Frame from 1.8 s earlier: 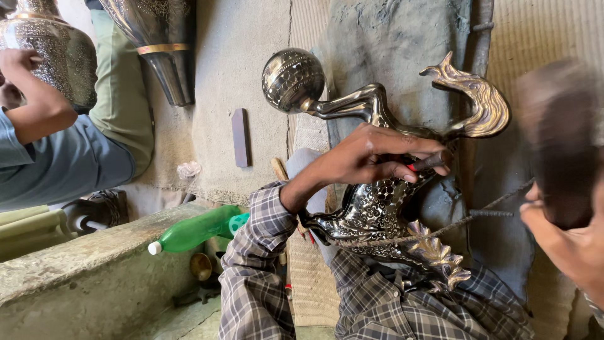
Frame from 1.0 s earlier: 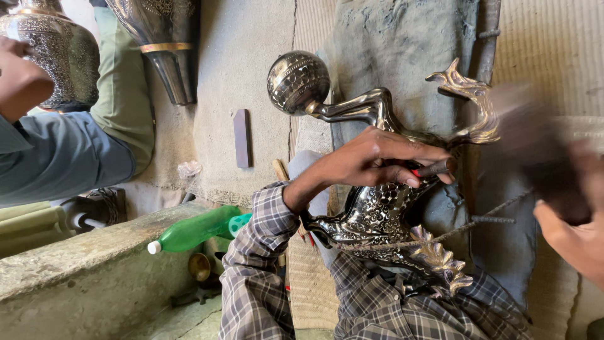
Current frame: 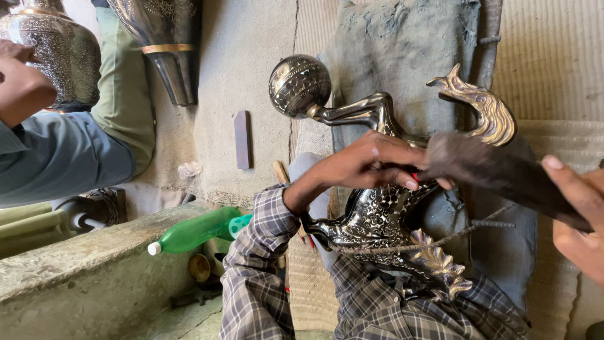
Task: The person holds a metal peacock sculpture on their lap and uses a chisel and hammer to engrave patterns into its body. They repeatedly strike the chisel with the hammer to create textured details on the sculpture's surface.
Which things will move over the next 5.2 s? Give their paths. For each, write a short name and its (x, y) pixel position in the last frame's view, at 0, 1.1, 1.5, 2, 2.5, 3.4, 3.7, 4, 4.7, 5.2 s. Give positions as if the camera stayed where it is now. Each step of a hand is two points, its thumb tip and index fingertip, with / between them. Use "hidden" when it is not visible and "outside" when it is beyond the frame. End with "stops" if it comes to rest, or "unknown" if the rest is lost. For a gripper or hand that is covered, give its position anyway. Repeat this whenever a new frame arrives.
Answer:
dark wooden mallet bar: (510, 177) (512, 168) (452, 176) (478, 164) (444, 193) (469, 186) (484, 176) (480, 185) (496, 171) (534, 261)
small chisel with red band: (424, 176) (380, 163) (388, 187) (391, 196) (384, 207) (401, 210) (403, 211) (407, 212) (411, 213) (383, 202)
left hand: (415, 190)/(442, 167) (385, 182)/(389, 140) (384, 202)/(392, 172) (389, 214)/(400, 184) (390, 218)/(401, 191) (396, 225)/(410, 200) (397, 226)/(410, 201) (400, 226)/(414, 201) (406, 227)/(418, 201) (394, 216)/(383, 186)
right hand: (559, 209)/(559, 171) (510, 203)/(547, 170) (495, 207)/(481, 187) (491, 214)/(488, 165) (490, 216)/(487, 169) (493, 215)/(486, 182) (497, 216)/(492, 177) (512, 215)/(494, 177) (494, 221)/(486, 199) (501, 249)/(511, 255)

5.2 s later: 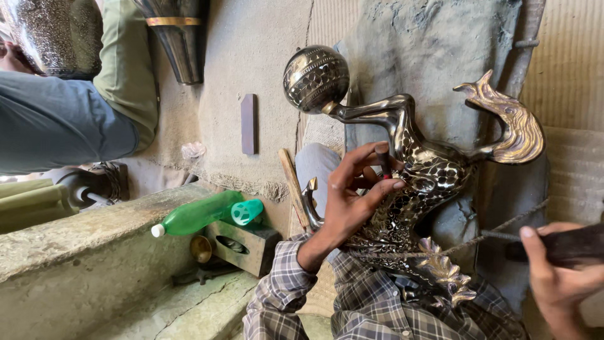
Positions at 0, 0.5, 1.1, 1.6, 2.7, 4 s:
dark wooden mallet bar: (571, 248) (548, 136) (451, 106) (432, 142) (477, 104) (456, 64)
small chisel with red band: (385, 163) (388, 157) (384, 158) (383, 164) (394, 157) (400, 109)
left hand: (398, 182)/(386, 143) (392, 176)/(391, 139) (385, 177)/(387, 146) (387, 179)/(390, 150) (395, 176)/(398, 142) (400, 138)/(401, 88)
right hand: (529, 233)/(541, 240) (528, 189)/(545, 160) (495, 168)/(468, 106) (497, 166)/(458, 107) (513, 158)/(486, 100) (461, 66)/(455, 41)

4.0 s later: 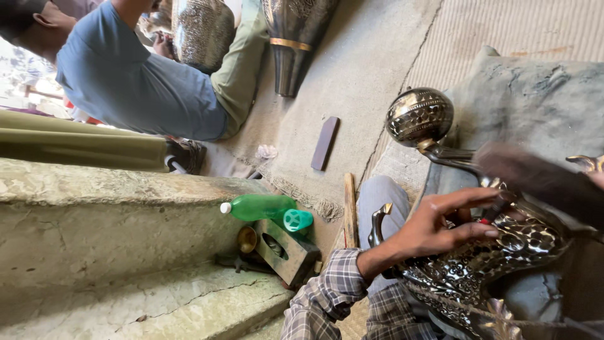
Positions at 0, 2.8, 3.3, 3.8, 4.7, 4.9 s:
dark wooden mallet bar: (547, 184) outside hidden hidden outside outside
small chisel with red band: (494, 211) hidden (497, 226) (474, 209) (501, 289) (500, 297)
right hand: (551, 187)/(551, 167) outside unknown

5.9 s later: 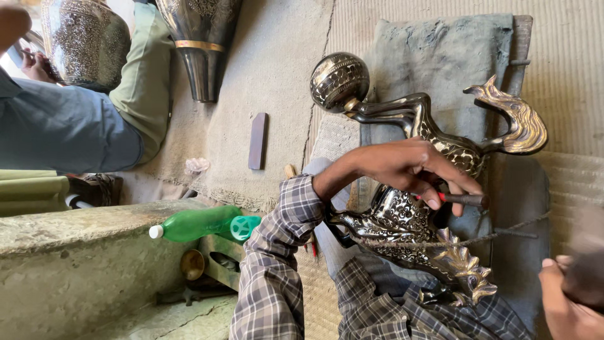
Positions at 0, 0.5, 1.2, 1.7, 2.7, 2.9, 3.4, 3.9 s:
dark wooden mallet bar: (587, 272) (523, 217) (567, 225) (543, 223) (554, 238) (563, 289) (505, 218) (545, 214)
left hand: (439, 209)/(482, 191) (439, 206)/(480, 189) (439, 209)/(480, 192) (437, 211)/(478, 194) (434, 210)/(470, 192) (427, 206)/(467, 194) (432, 211)/(470, 197) (434, 210)/(466, 190)
right hand: (548, 271)/(561, 274) (530, 258)/(546, 257) (530, 253)/(548, 240) (537, 248)/(555, 242) (509, 261)/(533, 258) (526, 271)/(533, 278) (506, 257)/(533, 244) (508, 247)/(525, 243)

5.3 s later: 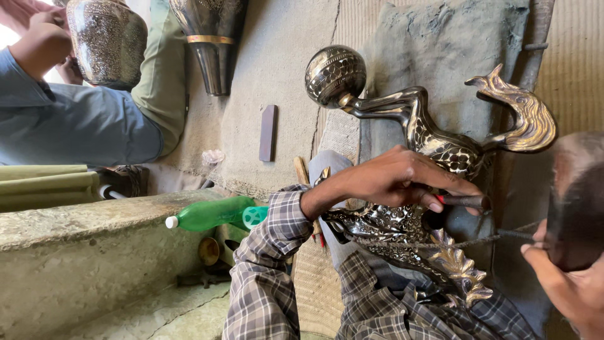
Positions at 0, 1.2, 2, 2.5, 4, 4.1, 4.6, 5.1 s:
dark wooden mallet bar: (578, 203) (590, 282) (556, 200) (532, 183) (545, 177) (552, 178) outside (513, 168)
small chisel with red band: (460, 200) (459, 193) (460, 189) (462, 188) (430, 172) (430, 171) (441, 182) (437, 174)
left hand: (434, 204)/(472, 192) (439, 207)/(468, 179) (437, 201)/(474, 172) (440, 199)/(474, 171) (435, 190)/(450, 160) (434, 190)/(441, 157) (438, 199)/(450, 168) (438, 196)/(450, 163)
right hand: (536, 245)/(553, 226) (553, 258)/(565, 264) (547, 240)/(560, 232) (541, 230)/(555, 204) (544, 228)/(578, 178) (550, 222)/(577, 183) (557, 224)/(561, 203) (563, 216)/(555, 166)

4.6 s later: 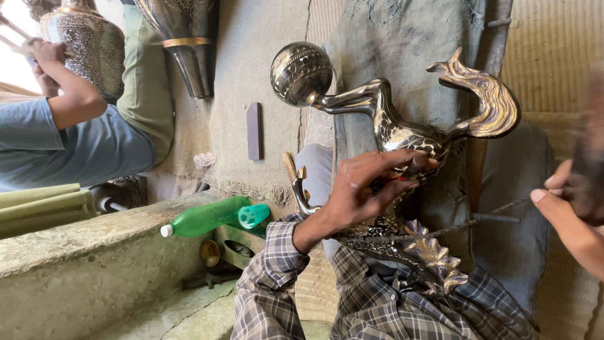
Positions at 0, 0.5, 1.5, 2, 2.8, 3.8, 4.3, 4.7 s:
dark wooden mallet bar: (590, 156) (489, 146) (462, 160) (509, 141) (490, 154) (566, 272) (584, 235) (531, 183)
small chisel with red band: (412, 169) (406, 162) (402, 176) (415, 168) (411, 170) (391, 323) (403, 165) (406, 176)
left hand: (411, 186)/(418, 156) (410, 183)/(417, 150) (409, 184)/(415, 158) (411, 184)/(416, 156) (411, 187)/(425, 161) outside (398, 181)/(413, 146) (396, 188)/(416, 159)
right hand: (539, 196)/(542, 175) (542, 190)/(528, 141) (523, 183)/(512, 138) (534, 184)/(531, 137) (532, 194)/(530, 158) (530, 253)/(544, 260) (523, 246)/(532, 255) (510, 227)/(538, 208)

